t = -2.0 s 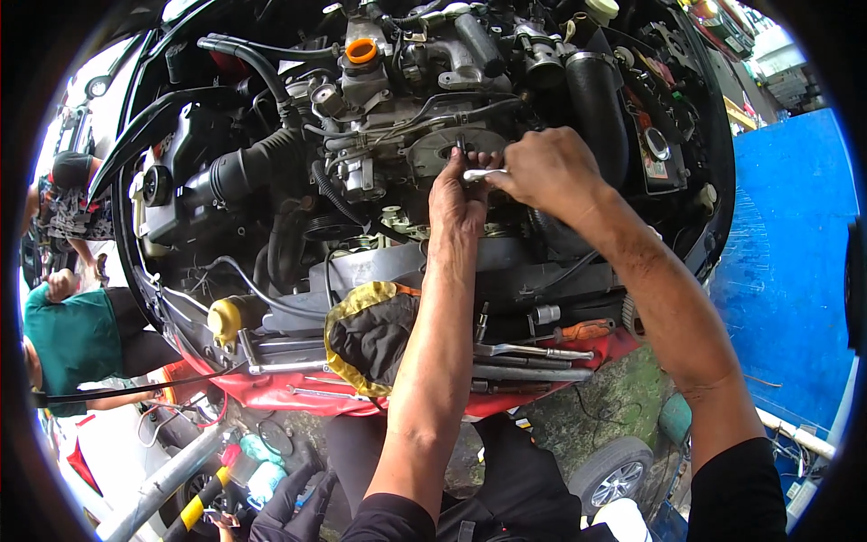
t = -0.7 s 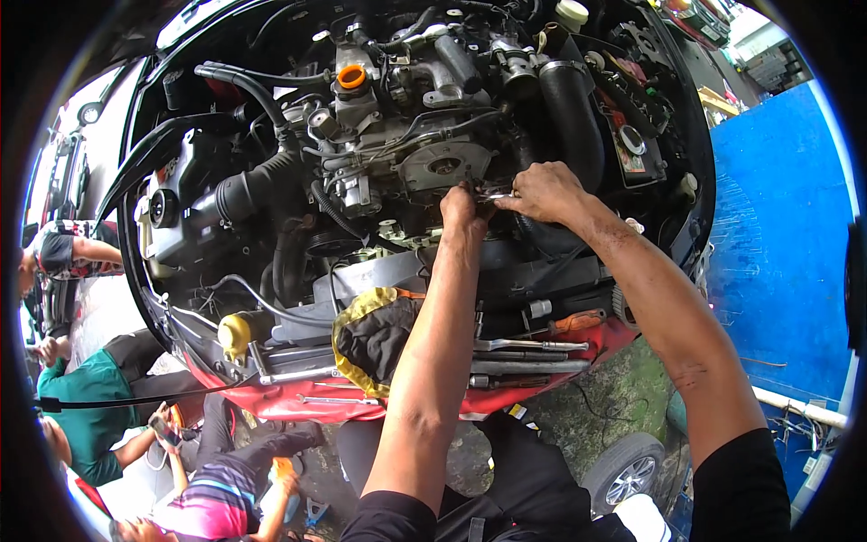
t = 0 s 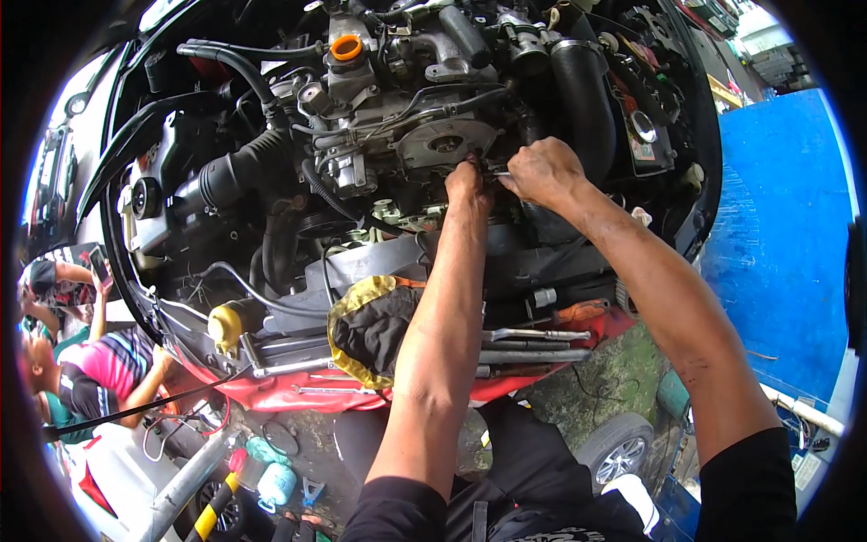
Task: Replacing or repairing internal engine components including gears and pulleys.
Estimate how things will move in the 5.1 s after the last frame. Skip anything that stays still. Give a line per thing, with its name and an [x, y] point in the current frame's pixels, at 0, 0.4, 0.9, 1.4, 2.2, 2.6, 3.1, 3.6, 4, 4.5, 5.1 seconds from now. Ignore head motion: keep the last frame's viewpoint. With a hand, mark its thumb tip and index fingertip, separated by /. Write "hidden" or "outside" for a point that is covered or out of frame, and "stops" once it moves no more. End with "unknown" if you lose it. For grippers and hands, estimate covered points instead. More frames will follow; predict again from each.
ratchet wrench with yellow handle: [520, 173] [519, 172] [533, 342] [519, 333] [531, 325] stops
chrome deep socket: hidden hidden [474, 300] [452, 308] [416, 322] stops
toothed camshaft pulley: [626, 294] [626, 294] [626, 294] [626, 294] [633, 273] [631, 262] [668, 270] [479, 162] [452, 163] [445, 148] [437, 146]
left hand: [469, 150]/[478, 148] [468, 161]/[474, 154] [482, 309]/[484, 302] [409, 336]/[403, 309] [416, 339]/[412, 320] [403, 248]/[381, 233] [415, 239]/[400, 223] [454, 173]/[442, 164] [428, 169]/[414, 167] [429, 154]/[404, 148] [423, 154]/[396, 146]
right hand: [510, 181]/[530, 177] [510, 181]/[528, 174] [505, 357]/[517, 326] [496, 343]/[515, 329] [655, 282]/[669, 278] [650, 274]/[653, 271] [707, 276]/[711, 261] [535, 158]/[544, 135] [487, 161]/[494, 140] [480, 165]/[474, 161] [475, 167]/[480, 161]

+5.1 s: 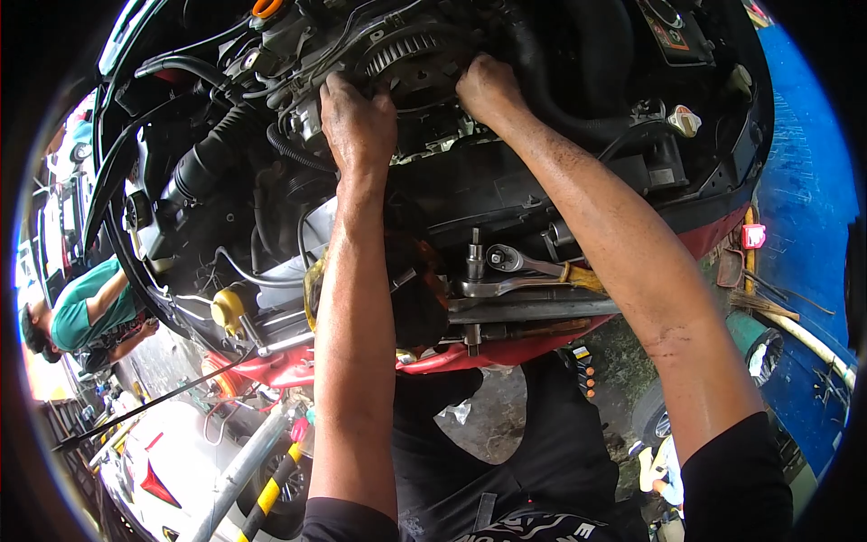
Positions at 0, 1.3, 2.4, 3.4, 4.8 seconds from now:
left hand: [386, 80]/[353, 80] [390, 79]/[370, 67] [368, 90]/[363, 94] [406, 83]/[373, 104] [378, 98]/[362, 99]
right hand: [468, 85]/[474, 79] [430, 72]/[428, 78] [475, 62]/[479, 54] [457, 92]/[457, 92] [464, 89]/[465, 88]

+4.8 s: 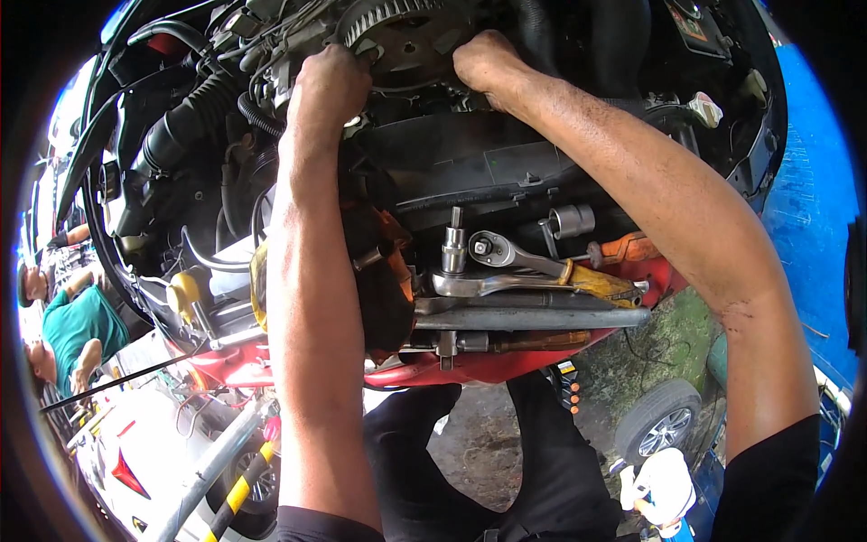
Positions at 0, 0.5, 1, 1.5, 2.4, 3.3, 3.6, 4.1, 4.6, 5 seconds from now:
left hand: [361, 66]/[344, 68] [380, 44]/[348, 56] [355, 52]/[342, 53] [367, 48]/[349, 46] [355, 47]/[336, 49] [394, 34]/[341, 63] [394, 37]/[351, 67] [388, 42]/[348, 65] [391, 33]/[350, 73] [386, 38]/[354, 69]
right hand: [458, 64]/[461, 64] [462, 40]/[463, 48] [459, 38]/[462, 46] [460, 39]/[464, 45] [458, 37]/[459, 47] [453, 54]/[451, 57] [456, 53]/[457, 57] [443, 65]/[438, 72] [587, 22]/[576, 37] unknown

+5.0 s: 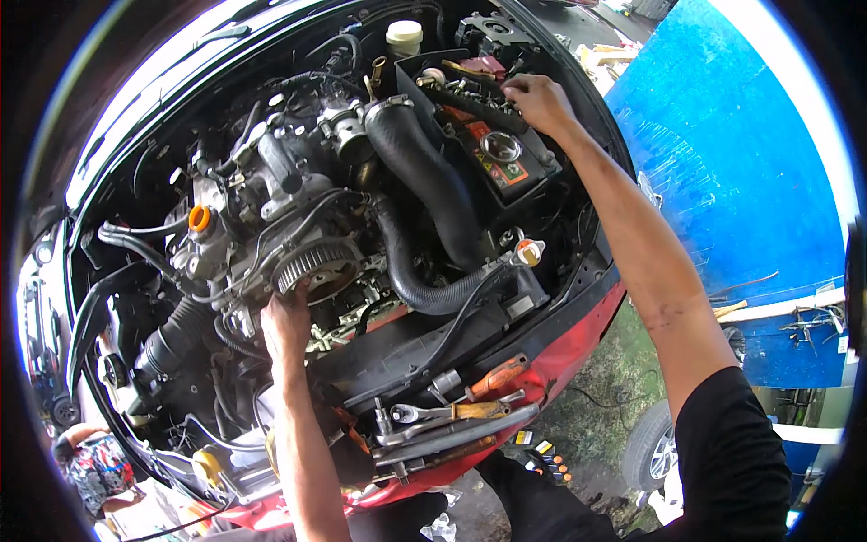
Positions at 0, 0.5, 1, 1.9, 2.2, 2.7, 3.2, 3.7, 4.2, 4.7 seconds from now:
pulley bolt with washer: [432, 77] [432, 77] [430, 81] [360, 228] [336, 294] [338, 280] hidden hidden hidden hidden
right hand: [509, 88]/[509, 86] [474, 76]/[474, 72] [433, 84]/[454, 84] [459, 193]/[444, 189] [348, 288]/[349, 286] [342, 280]/[343, 271] [332, 277]/[319, 271] stops

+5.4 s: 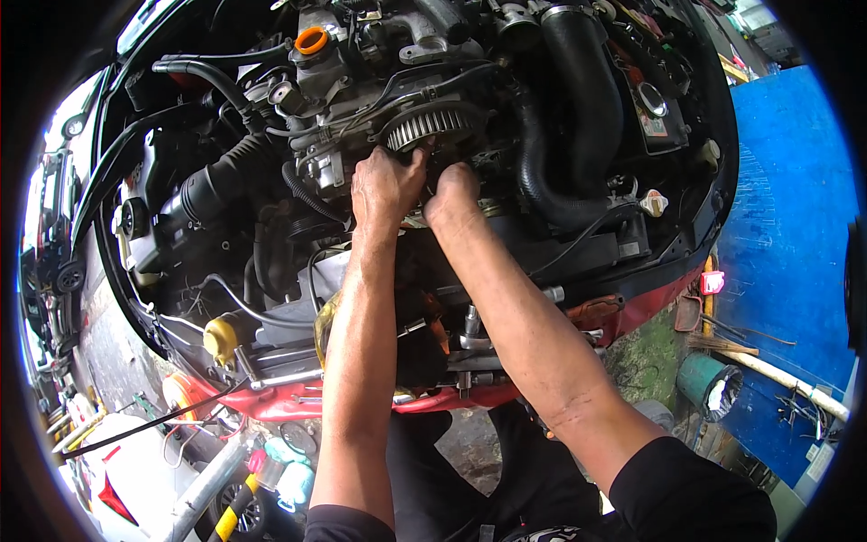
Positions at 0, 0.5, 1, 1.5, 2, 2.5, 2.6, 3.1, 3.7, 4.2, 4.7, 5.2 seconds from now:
right hand: [450, 143]/[438, 140] [442, 152]/[429, 142] [444, 151]/[431, 145] [443, 148]/[425, 142] [441, 150]/[426, 144] [446, 150]/[425, 147] [445, 147]/[423, 142] [444, 149]/[422, 147] [441, 152]/[425, 137] [439, 150]/[428, 138] [440, 148]/[427, 133] [449, 134]/[432, 123]

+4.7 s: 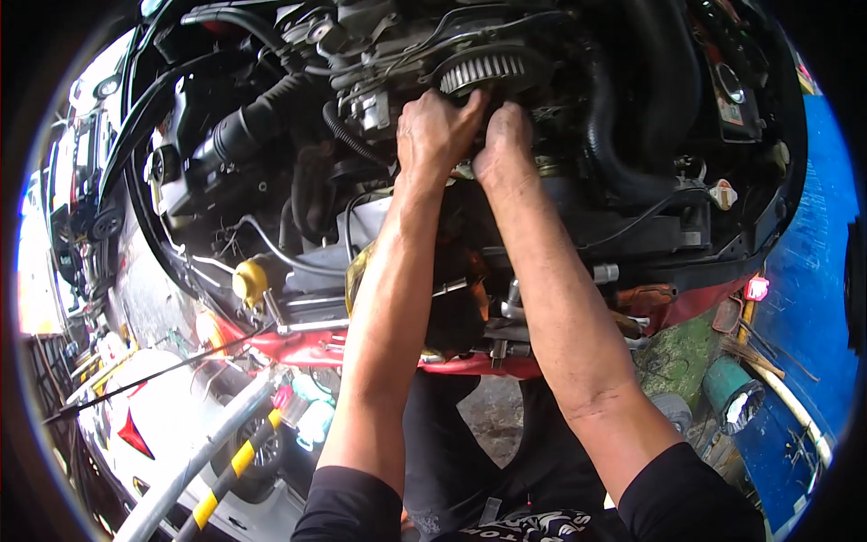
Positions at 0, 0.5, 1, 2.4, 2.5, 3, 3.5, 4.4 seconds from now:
black cloth with yellow trim: [440, 301] [440, 301] [440, 301] [440, 301] [440, 301] [413, 265] [418, 270] [415, 332]
dark steel wrench bar with socket: hidden hidden hidden [555, 330] [555, 330] [555, 330] [538, 326] [573, 487]
left hand: [484, 96]/[443, 116] [487, 97]/[456, 111] [488, 96]/[454, 114] [472, 128]/[432, 137] [446, 219]/[416, 198] [414, 302]/[402, 288] [403, 275]/[391, 261] [516, 476]/[516, 429]
right hand: [499, 96]/[485, 79] [509, 83]/[491, 70] [517, 89]/[494, 78] [544, 127]/[515, 130] [639, 216]/[609, 215] [562, 410]/[559, 402] [469, 343]/[469, 333] [592, 508]/[572, 491]

